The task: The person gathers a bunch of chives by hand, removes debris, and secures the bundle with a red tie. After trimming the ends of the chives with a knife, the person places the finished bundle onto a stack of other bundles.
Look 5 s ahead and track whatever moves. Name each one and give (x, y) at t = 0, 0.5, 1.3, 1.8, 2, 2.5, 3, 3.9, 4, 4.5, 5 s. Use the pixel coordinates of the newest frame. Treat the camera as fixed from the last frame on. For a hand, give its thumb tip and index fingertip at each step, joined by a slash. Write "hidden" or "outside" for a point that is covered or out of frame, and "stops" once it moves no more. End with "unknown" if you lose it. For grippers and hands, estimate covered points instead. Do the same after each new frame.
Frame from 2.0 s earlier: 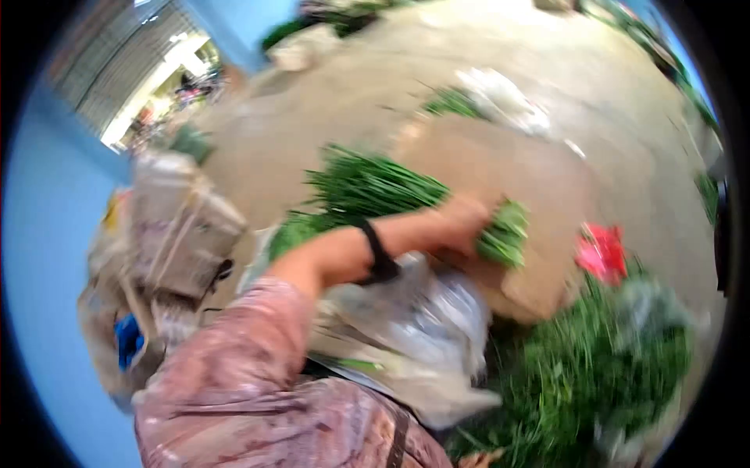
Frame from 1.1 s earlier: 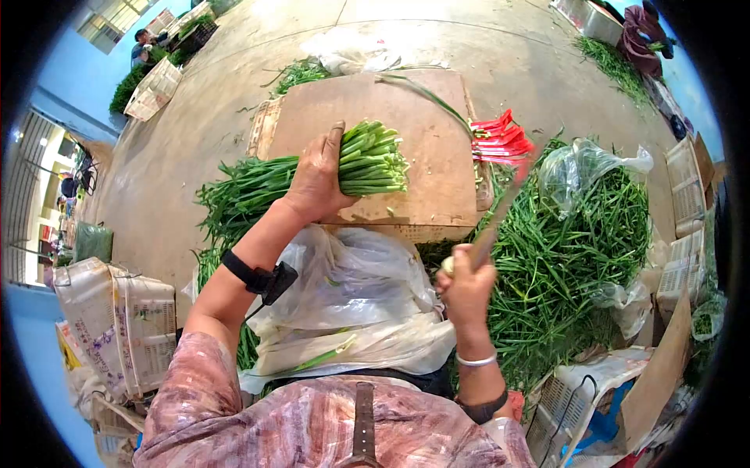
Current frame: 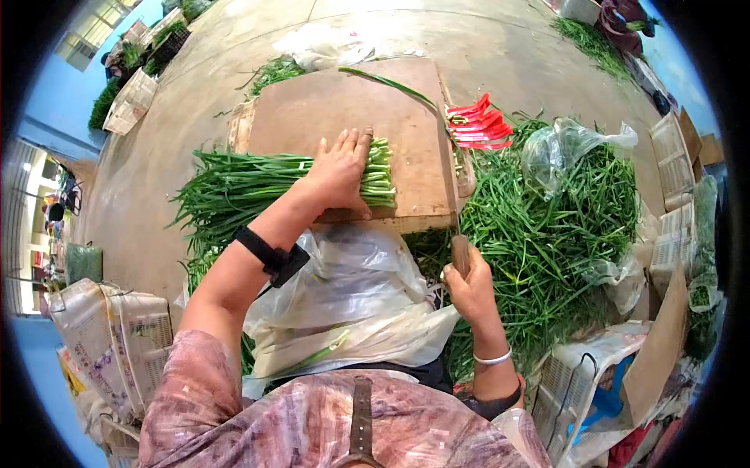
bundle of chives with red tie: (291, 183) (280, 184) (271, 179) (266, 181) (264, 182) (268, 188) stops
long knife with wooden handle: (455, 204) (436, 182) (436, 184) (374, 183) (372, 192) (380, 184) (394, 179) (365, 187) (364, 185) (362, 162) (365, 175)
left hand: (362, 207)/(364, 125) (361, 195)/(356, 115) (320, 185)/(305, 134) (317, 188)/(305, 136) (317, 186)/(305, 137) (310, 198)/(303, 141) (347, 194)/(339, 128) (338, 169)/(338, 149) unknown
right hand: (447, 263)/(452, 243) (428, 254)/(435, 242) (417, 229)/(422, 223) (386, 239)/(396, 220) (376, 249)/(386, 236) (385, 236)/(388, 227) (393, 247)/(399, 239) (372, 252)/(388, 247) (370, 247)/(388, 242) (370, 216)/(376, 215) (371, 219)/(381, 215)

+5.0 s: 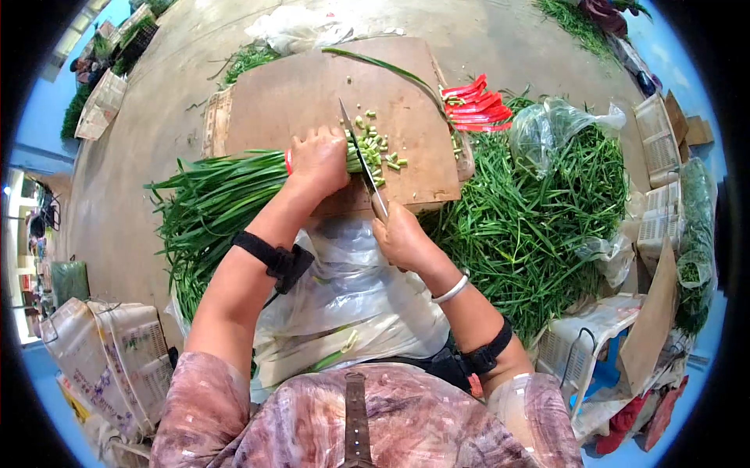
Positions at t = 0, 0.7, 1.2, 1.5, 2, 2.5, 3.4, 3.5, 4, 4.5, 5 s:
bundle of chives with red tie: (255, 183) (258, 180) (264, 177) (238, 181) (219, 215) (199, 342) outside outside outside outside outside
long knife with wooden handle: (363, 164) (520, 186) (519, 219) (457, 150) hidden hidden hidden hidden hidden hidden hidden
left hand: (334, 165)/(332, 142) (339, 171)/(328, 133) (333, 185)/(306, 104) (297, 208)/(275, 130) (296, 188)/(283, 142) unknown
right hand: (372, 211)/(383, 206) (495, 223)/(494, 221) (490, 249)/(501, 244) (463, 171)/(463, 154) (351, 119)/(346, 116) unknown

